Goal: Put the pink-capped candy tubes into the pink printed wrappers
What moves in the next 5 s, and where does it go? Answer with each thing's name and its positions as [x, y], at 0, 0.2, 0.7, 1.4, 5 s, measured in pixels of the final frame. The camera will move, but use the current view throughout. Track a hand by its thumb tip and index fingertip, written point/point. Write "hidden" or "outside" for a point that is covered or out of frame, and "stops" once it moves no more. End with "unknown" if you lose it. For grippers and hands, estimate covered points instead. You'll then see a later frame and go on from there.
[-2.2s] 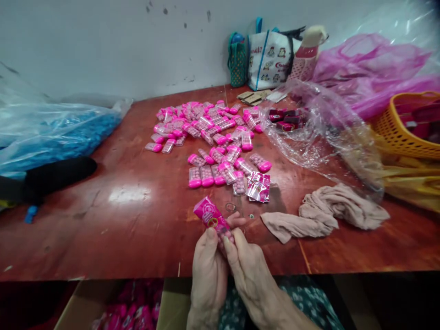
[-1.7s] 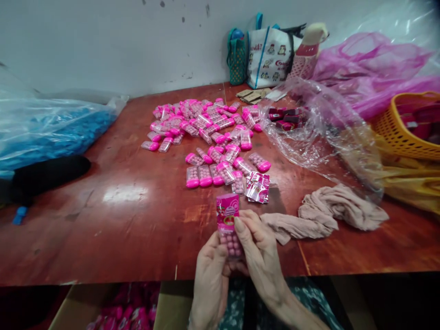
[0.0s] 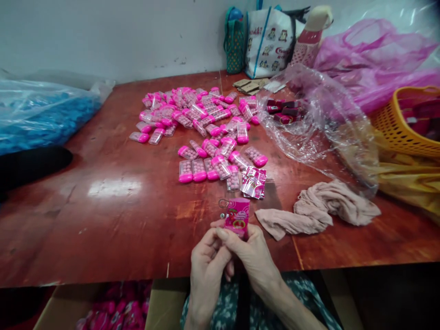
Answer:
pink printed wrapper: [237, 217] [238, 212] [230, 208] [220, 216] hidden
left hand: [234, 239]/[233, 230] [231, 238]/[227, 222] [222, 233]/[218, 219] [207, 230]/[208, 220] unknown
right hand: [222, 229]/[215, 231] [230, 221]/[225, 232] [231, 223]/[220, 234] [224, 231]/[215, 243] [281, 219]/[274, 224]

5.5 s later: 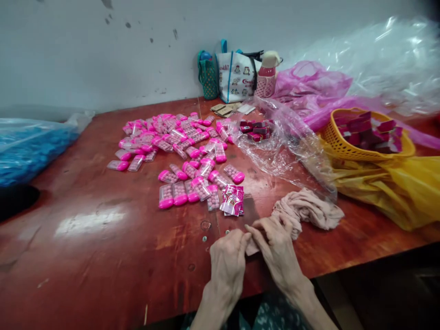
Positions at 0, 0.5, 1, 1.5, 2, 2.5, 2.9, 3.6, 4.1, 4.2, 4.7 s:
pink printed wrapper: [232, 200] [232, 200] [229, 203] [235, 212] [220, 218] [209, 233] [204, 234] [190, 241] [189, 240] [189, 239] [184, 240]
left hand: [244, 235]/[247, 249] [216, 229]/[219, 232] [219, 209]/[225, 208] [218, 201]/[226, 207] [218, 214]/[217, 216] [206, 226]/[203, 227] [199, 226]/[191, 218] [181, 237]/[183, 237] [183, 237]/[178, 234] [184, 237]/[178, 234] [191, 242]/[192, 235]
right hand: [255, 224]/[254, 231] [230, 214]/[224, 213] [231, 214]/[229, 216] [246, 218]/[237, 219] [234, 229]/[230, 210] [214, 232]/[215, 239] [215, 228]/[212, 240] [201, 231]/[196, 236] [197, 233]/[198, 245] [198, 232]/[199, 246] [198, 235]/[193, 243]

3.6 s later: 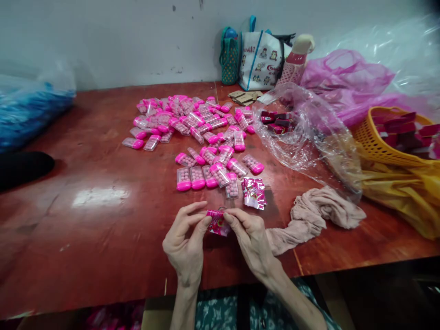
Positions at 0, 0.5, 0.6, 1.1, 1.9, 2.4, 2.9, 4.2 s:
pink-capped candy tube: [220, 174] [220, 174] [220, 174] [220, 174] [220, 174] [220, 174] [217, 173] [213, 224]
pink printed wrapper: [218, 223] [216, 222] [216, 221] [211, 221] [215, 222] [209, 223] [182, 221] [178, 210]
left hand: [208, 219]/[211, 219] [208, 218]/[204, 215] [208, 219]/[203, 215] [217, 224]/[217, 217] [210, 218]/[204, 218] [206, 216]/[209, 213] [177, 216]/[179, 209] [190, 215]/[190, 206]
right hand: [227, 215]/[219, 220] [222, 216]/[221, 229] [223, 216]/[222, 229] [223, 218]/[216, 225] [225, 214]/[220, 226] [228, 213]/[220, 226] [217, 181]/[217, 178] [215, 233]/[211, 221]

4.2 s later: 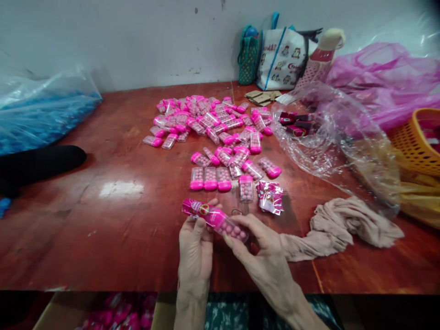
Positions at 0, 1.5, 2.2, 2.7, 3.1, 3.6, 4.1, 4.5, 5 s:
pink-capped candy tube: [228, 226] [228, 225] [243, 212] [238, 212] [240, 217] [247, 228] [246, 219] [256, 224] [252, 220]
pink printed wrapper: [196, 209] [209, 204] [232, 193] [227, 193] [232, 194] [255, 194] [250, 193] [268, 199] [257, 191]
left hand: [207, 215]/[206, 205] [222, 221]/[231, 215] [240, 204]/[251, 207] [227, 202]/[244, 205] [235, 209]/[247, 208] [243, 216]/[255, 223] [249, 221]/[250, 219] [256, 227]/[258, 227] [254, 222]/[255, 221]
right hand: [231, 236]/[227, 223] [230, 236]/[223, 223] [240, 220]/[241, 231] [236, 219]/[238, 233] [236, 222]/[230, 224] [260, 207]/[254, 222] [251, 208]/[249, 221] [252, 203]/[250, 219] [255, 206]/[246, 215]

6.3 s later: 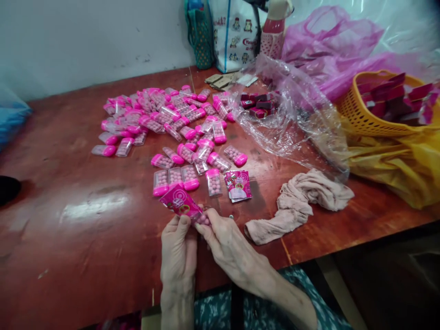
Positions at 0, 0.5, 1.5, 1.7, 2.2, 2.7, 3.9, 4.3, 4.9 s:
pink-capped candy tube: [197, 216] [202, 220] [199, 234] [196, 230] [198, 220] [203, 219] hidden hidden hidden
pink printed wrapper: [179, 201] [186, 203] [183, 213] [185, 210] [186, 207] [192, 206] hidden hidden hidden
left hand: [190, 214]/[191, 211] [194, 219]/[197, 216] [184, 224]/[201, 219] [185, 219]/[196, 217] [196, 218]/[203, 222] [198, 220]/[212, 214] unknown
right hand: [211, 239]/[203, 217] [208, 233]/[204, 221] [203, 248]/[193, 233] [194, 236]/[191, 241] [194, 225]/[196, 242] [196, 221]/[198, 253] [276, 200]/[288, 182] [287, 193]/[282, 195] [290, 197]/[285, 197]

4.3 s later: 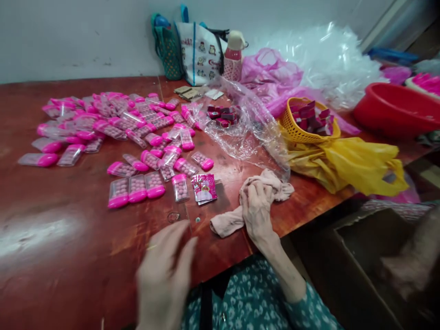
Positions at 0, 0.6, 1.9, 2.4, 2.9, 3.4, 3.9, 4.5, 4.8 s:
pink printed wrapper: [203, 188] [203, 188] [188, 195] [189, 198] [219, 187] [213, 189] [208, 196] [197, 202] [193, 212]
left hand: [210, 236]/[208, 219] [227, 215]/[220, 225] [188, 191]/[191, 192] [190, 196]/[195, 184] [202, 181]/[205, 177] [188, 173]/[196, 173] [203, 184]/[204, 188] [191, 192]/[191, 196] [185, 200]/[181, 208]

